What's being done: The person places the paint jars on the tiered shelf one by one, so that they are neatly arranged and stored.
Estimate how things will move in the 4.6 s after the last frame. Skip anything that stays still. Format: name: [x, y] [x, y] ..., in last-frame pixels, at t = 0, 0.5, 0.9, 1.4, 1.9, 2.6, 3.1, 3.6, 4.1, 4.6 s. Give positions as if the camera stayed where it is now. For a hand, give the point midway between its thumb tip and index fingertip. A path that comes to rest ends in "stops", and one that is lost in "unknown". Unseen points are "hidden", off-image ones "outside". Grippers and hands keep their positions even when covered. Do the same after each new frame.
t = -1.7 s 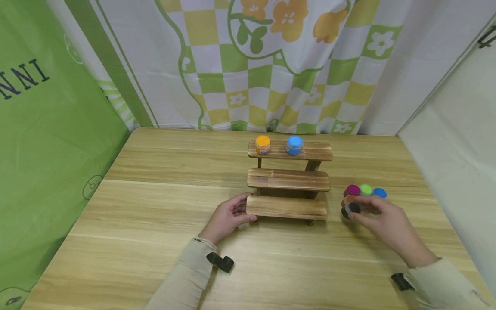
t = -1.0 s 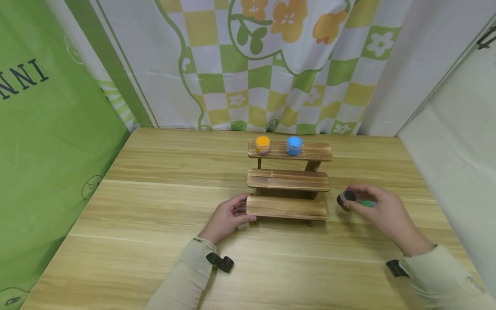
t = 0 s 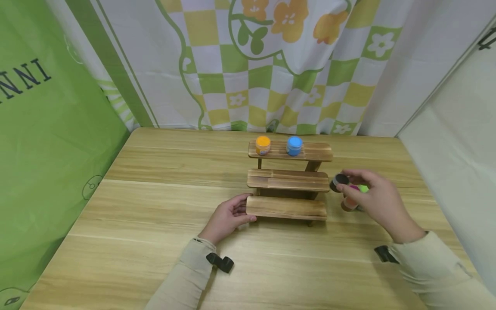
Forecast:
black paint jar: [339, 183] [338, 176] [337, 170] [336, 163] [335, 158] [331, 151] [327, 148] stops
right hand: [343, 179] [340, 173] [340, 167] [338, 160] [335, 152] [334, 146] [330, 143] [329, 143] [336, 146] [343, 155]

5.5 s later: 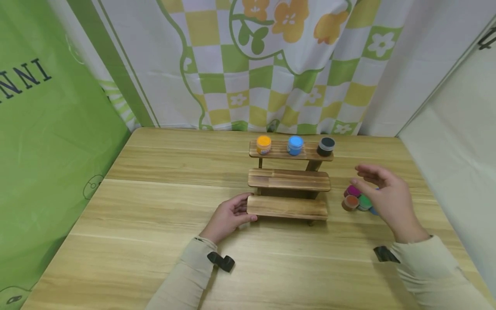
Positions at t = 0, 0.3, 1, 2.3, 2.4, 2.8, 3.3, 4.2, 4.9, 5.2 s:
light blue paint jar: [374, 210] [374, 210] [374, 210] [378, 207] [378, 207] [379, 206] [380, 207] [382, 205] [377, 201] [368, 201]
right hand: [356, 173] [361, 176] [375, 183] [381, 197] [381, 198] [381, 202] [380, 204] [385, 202] [379, 197] [370, 197]

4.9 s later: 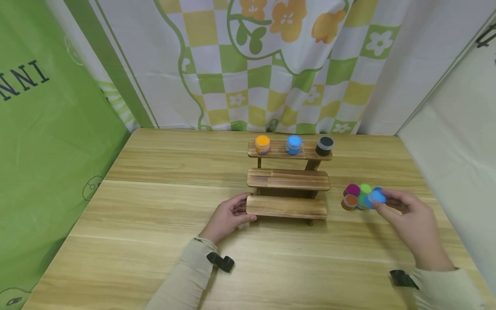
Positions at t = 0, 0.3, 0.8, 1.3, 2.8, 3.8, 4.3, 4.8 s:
light blue paint jar: [376, 200] [366, 200] [351, 195] [335, 190] [300, 180] [278, 176] [270, 176] [264, 174]
right hand: [378, 196] [369, 196] [355, 192] [340, 188] [304, 177] [283, 173] [274, 173] [267, 171]

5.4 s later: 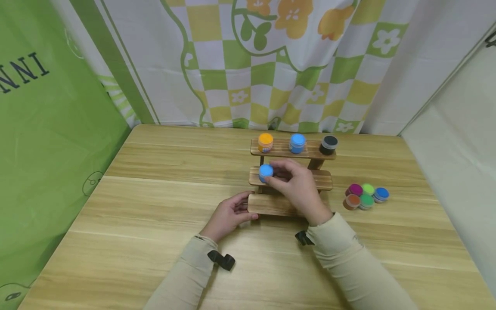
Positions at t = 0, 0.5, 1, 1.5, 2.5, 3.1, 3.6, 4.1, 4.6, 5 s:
right hand: [270, 172] [271, 172] [285, 176] [300, 177] [333, 170] [350, 169] [367, 170] [381, 173] [389, 176] [397, 178]

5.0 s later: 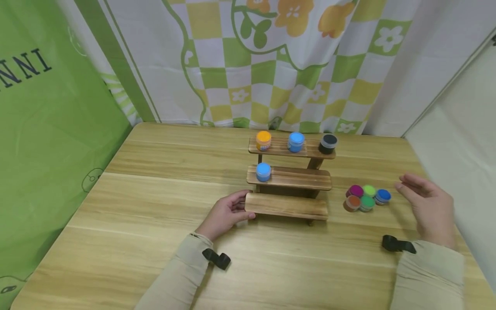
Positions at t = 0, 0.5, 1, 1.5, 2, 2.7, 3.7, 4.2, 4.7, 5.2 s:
dark blue paint jar: [382, 197] [382, 197] [382, 197] [382, 197] [382, 197] [384, 195] [387, 188] [375, 186] [363, 184] [351, 181]
right hand: [399, 179] [397, 183] [394, 185] [389, 189] [386, 191] [385, 191] [390, 183] [377, 181] [364, 179] [354, 178]

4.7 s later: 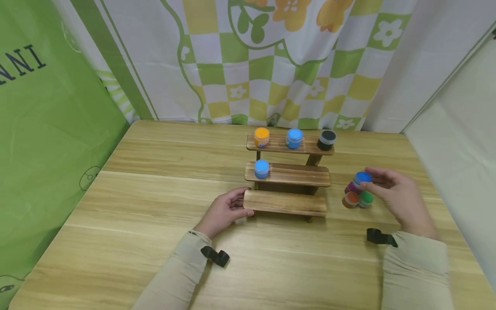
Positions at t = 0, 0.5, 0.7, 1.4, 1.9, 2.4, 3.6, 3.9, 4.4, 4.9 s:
dark blue paint jar: [362, 181] [350, 178] [348, 178] [337, 177] [328, 177] [318, 176] [303, 173] [302, 173] [300, 171] [298, 170]
right hand: [363, 175] [353, 174] [351, 173] [340, 174] [331, 175] [322, 175] [309, 174] stops

